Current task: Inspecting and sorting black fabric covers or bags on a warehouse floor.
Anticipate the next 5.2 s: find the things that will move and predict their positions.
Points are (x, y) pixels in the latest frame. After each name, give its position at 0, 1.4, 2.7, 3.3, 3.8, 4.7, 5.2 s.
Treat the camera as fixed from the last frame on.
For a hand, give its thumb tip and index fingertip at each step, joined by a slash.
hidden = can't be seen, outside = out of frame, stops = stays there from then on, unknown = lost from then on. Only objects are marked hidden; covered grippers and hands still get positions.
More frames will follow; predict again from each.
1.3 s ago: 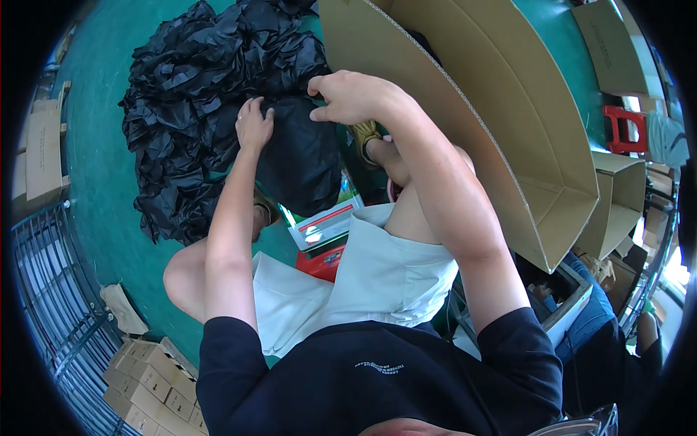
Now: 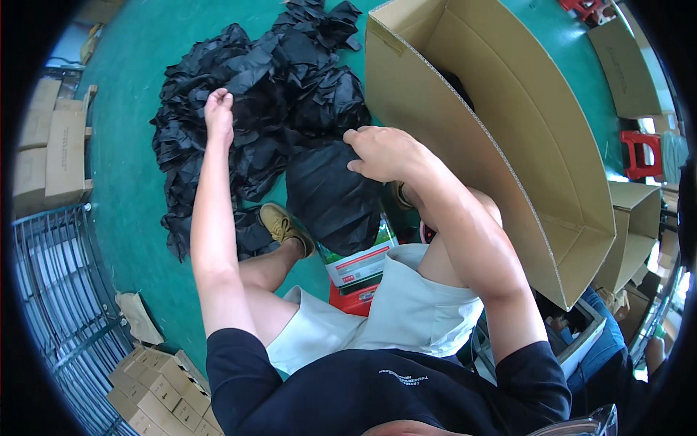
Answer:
black fabric cover: (248, 78) (259, 178) (289, 146) (273, 154) (295, 162) (293, 163) (329, 236)
left hand: (229, 94)/(228, 88) (226, 165)/(235, 159) (209, 193)/(214, 150) (171, 161)/(200, 142) (234, 208)/(253, 154) (212, 157)/(228, 152) (271, 223)/(273, 231)
right hand: (356, 163)/(357, 141) (273, 167)/(265, 134) (354, 56)/(319, 70) (334, 72)/(303, 86) (329, 76)/(316, 87) (336, 94)/(324, 99) (343, 197)/(361, 196)

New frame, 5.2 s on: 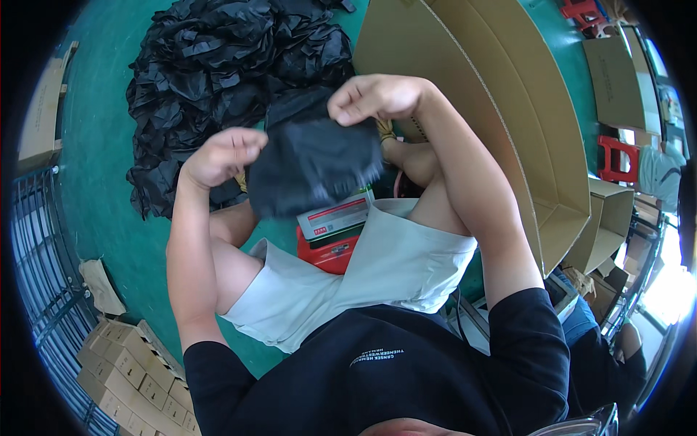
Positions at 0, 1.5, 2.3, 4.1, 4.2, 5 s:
black fabric cover: (316, 166) (316, 141) (315, 138) (315, 147) stops
left hand: (254, 149)/(254, 161) (265, 127)/(261, 136) (290, 164)/(274, 162) (269, 93)/(265, 89) (270, 91)/(266, 87) (236, 40)/(229, 50)
right hand: (338, 123)/(355, 127) (356, 102)/(361, 108) (359, 142)/(365, 132) (367, 116)/(370, 103) (367, 117)/(369, 103) (292, 84)/(305, 66)

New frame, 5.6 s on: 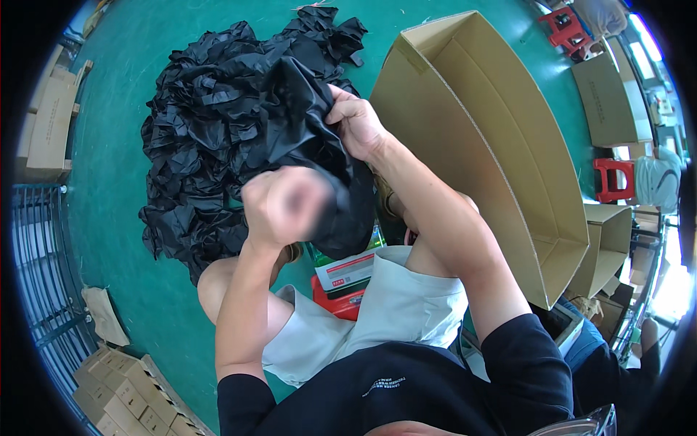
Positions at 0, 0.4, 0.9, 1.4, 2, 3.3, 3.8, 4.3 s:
black fabric cover: (300, 125) (303, 151) (296, 164) (288, 106) (285, 124) (276, 177) (327, 168) (342, 148)
left hand: (322, 183)/(307, 184) (268, 139)/(270, 127) (260, 147)/(246, 152) (209, 128)/(222, 140) (249, 130)/(248, 126) (194, 153)/(213, 136) (264, 223)/(255, 187) (274, 183)/(284, 158)
right hand: (328, 121)/(304, 94) (331, 116)/(300, 117) (304, 143)/(299, 139) (313, 109)/(323, 110) (288, 172)/(297, 168) (331, 156)/(306, 147) (377, 114)/(354, 119) (370, 105)/(351, 108)

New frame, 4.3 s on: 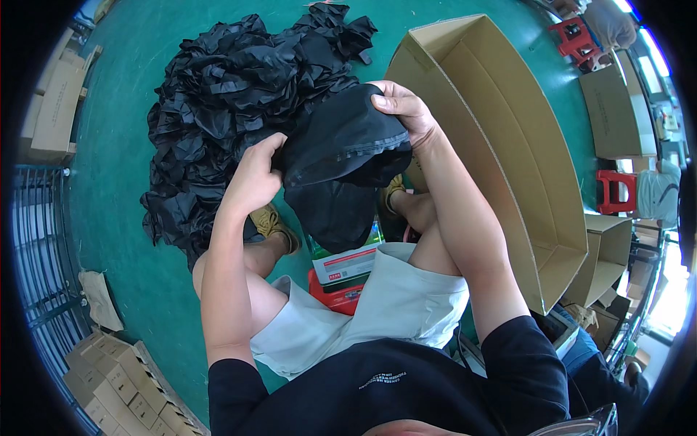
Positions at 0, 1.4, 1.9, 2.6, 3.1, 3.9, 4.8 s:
black fabric cover: (346, 140) (311, 134) (335, 221) (328, 183) (325, 193) (327, 200) (328, 194)
left hand: (277, 170)/(289, 147) (232, 120)/(250, 115) (264, 227)/(272, 218) (287, 142)/(294, 143) (286, 154)/(289, 160) (286, 166)/(291, 173) (292, 163)/(297, 166)
right hand: (376, 98)/(357, 101) (363, 100)/(348, 99) (383, 187)/(382, 193) (352, 130)/(351, 134) (356, 141)/(354, 143) (369, 155)/(370, 157) (359, 149)/(359, 154)

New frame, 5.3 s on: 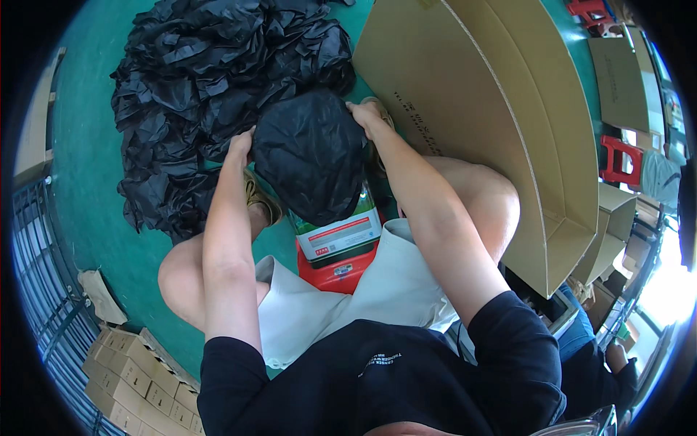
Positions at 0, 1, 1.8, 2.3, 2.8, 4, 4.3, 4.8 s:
black fabric cover: (309, 156) (311, 163) (299, 160) (303, 162) (311, 152) (312, 178) stops
black fabric cover: hidden hidden hidden hidden hidden (235, 65) (210, 41) (226, 153)
left hand: (252, 127)/(255, 141) (298, 135)/(278, 114) (305, 167)/(271, 158) (305, 195)/(267, 196) (318, 201)/(274, 190) (229, 68)/(231, 67) (181, 27)/(184, 20) (169, 116)/(175, 87)
right hand: (343, 105)/(356, 111) (347, 144)/(353, 137) (307, 156)/(308, 126) (322, 162)/(347, 129) (352, 186)/(356, 164) (334, 140)/(335, 112) (313, 128)/(315, 102) (256, 168)/(238, 93)

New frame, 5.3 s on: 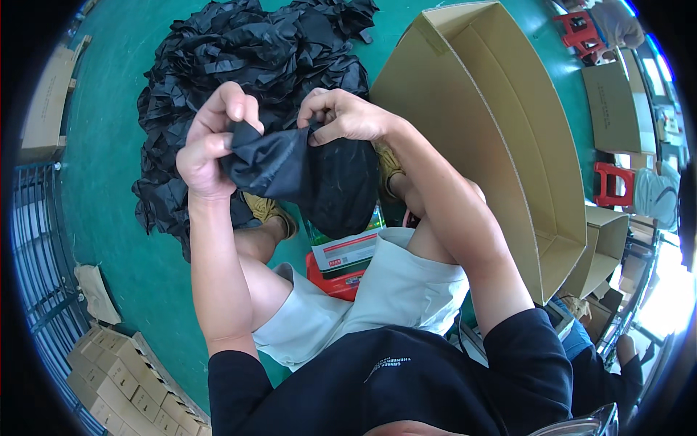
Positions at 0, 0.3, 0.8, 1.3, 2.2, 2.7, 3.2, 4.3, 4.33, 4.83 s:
black fabric cover: (270, 163) (261, 153) (280, 163) (303, 160) (292, 147) (305, 160) (302, 150) (310, 152) (311, 151) (341, 213)
left hand: (229, 145)/(234, 116) (202, 140)/(198, 112) (220, 118)/(246, 107) (316, 132)/(316, 141) (279, 110)/(291, 119) (306, 136)/(297, 141) (276, 105)/(285, 124) (231, 147)/(259, 115) (241, 144)/(266, 115) (303, 208)/(298, 212)
right hand: (318, 144)/(299, 132) (306, 148)/(284, 137) (320, 138)/(300, 123) (323, 132)/(312, 122) (320, 148)/(293, 118) (328, 144)/(305, 128) (323, 113)/(321, 118) (380, 107)/(352, 113) (382, 108)/(353, 113) (380, 186)/(387, 192)

